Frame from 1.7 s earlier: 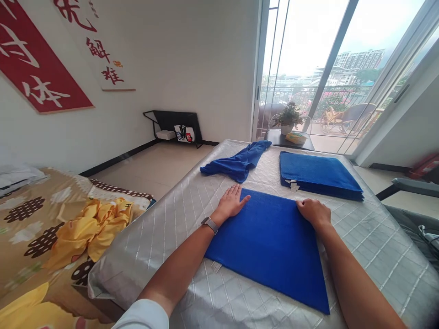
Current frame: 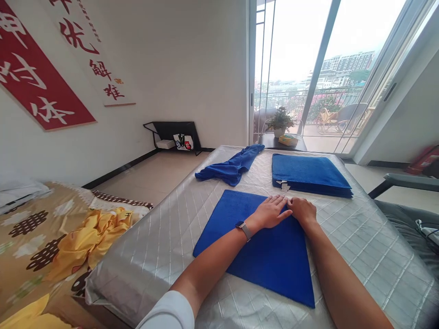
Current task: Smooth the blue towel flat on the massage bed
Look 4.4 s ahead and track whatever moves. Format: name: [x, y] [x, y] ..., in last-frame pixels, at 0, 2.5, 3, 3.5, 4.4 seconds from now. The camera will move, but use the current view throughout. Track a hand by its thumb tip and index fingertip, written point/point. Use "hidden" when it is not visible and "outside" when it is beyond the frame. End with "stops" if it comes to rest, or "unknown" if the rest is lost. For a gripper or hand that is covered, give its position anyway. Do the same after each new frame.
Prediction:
left hand: [290, 212]/[287, 198] [298, 197]/[297, 181] [294, 205]/[288, 191] [274, 204]/[267, 193] [241, 196]/[233, 188]

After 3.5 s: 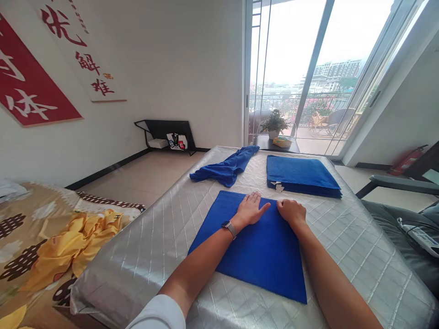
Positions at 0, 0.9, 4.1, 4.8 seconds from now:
left hand: [269, 205]/[262, 194] [237, 197]/[229, 189] stops
right hand: [282, 201]/[283, 207] [283, 202]/[285, 207] [302, 201]/[289, 206] [278, 212]/[286, 203]

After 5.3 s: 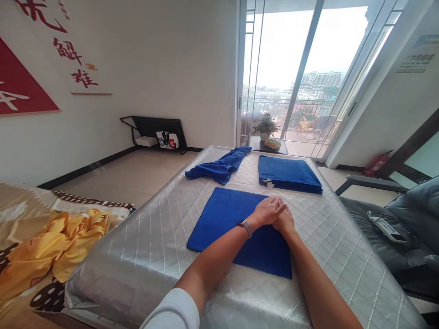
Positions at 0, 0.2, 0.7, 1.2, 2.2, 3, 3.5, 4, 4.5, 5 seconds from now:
left hand: [285, 209]/[282, 200] [277, 207]/[273, 199] [226, 195]/[219, 187] [227, 195]/[220, 187] [260, 215]/[255, 202] [223, 213]/[218, 200] [224, 213]/[218, 201] [253, 246]/[255, 224] [246, 261]/[249, 234] [209, 247]/[211, 227]
right hand: [271, 211]/[274, 199] [271, 208]/[275, 199] [270, 206]/[276, 198] [271, 206]/[276, 197] [269, 218]/[274, 207] [270, 217]/[274, 207] [268, 247]/[272, 231] [267, 261]/[274, 243] stops

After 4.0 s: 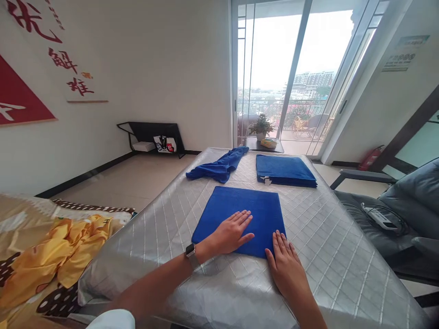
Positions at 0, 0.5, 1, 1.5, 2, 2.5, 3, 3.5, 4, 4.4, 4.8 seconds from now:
left hand: [254, 236]/[255, 216] [248, 250]/[250, 226] [213, 240]/[214, 222] [212, 240]/[214, 223] [211, 240]/[213, 223] [212, 238]/[217, 220] [276, 228]/[274, 209] [240, 213]/[237, 200] [224, 207]/[221, 197] stops
right hand: [267, 249]/[274, 234] [269, 251]/[274, 234] [269, 251]/[274, 234] [270, 252]/[275, 235] [266, 217]/[271, 206] [266, 216]/[273, 206] [270, 220]/[269, 209] [269, 216]/[272, 206] [270, 218]/[273, 207] [267, 201]/[270, 195] [267, 200]/[271, 193]

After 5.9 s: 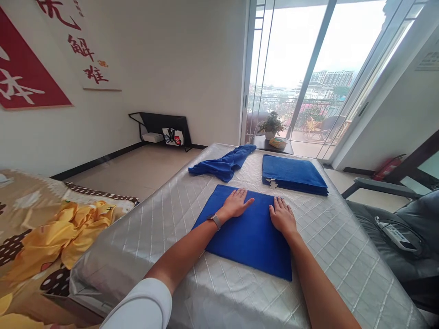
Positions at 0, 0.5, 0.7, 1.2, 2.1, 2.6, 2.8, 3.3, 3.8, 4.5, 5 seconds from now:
left hand: [253, 200]/[248, 191] [232, 193]/[226, 185] [230, 192]/[225, 184] [231, 191]/[225, 180] [235, 202]/[229, 191] [229, 199]/[221, 190] [229, 199]/[222, 190] [227, 199]/[219, 189] [283, 231]/[281, 214] [231, 217]/[227, 203] [232, 217]/[229, 202]

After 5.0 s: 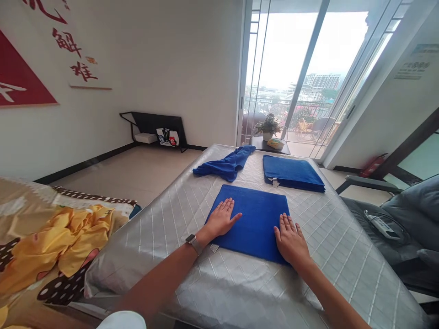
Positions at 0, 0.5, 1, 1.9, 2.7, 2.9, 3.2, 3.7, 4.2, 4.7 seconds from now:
left hand: [241, 215]/[235, 201] [270, 233]/[266, 215] [252, 231]/[248, 213] [278, 263]/[276, 235] [227, 240]/[223, 217] [227, 241]/[222, 217] [228, 241]/[222, 218] [257, 238]/[253, 216] [273, 224]/[266, 208] [236, 209]/[229, 197]

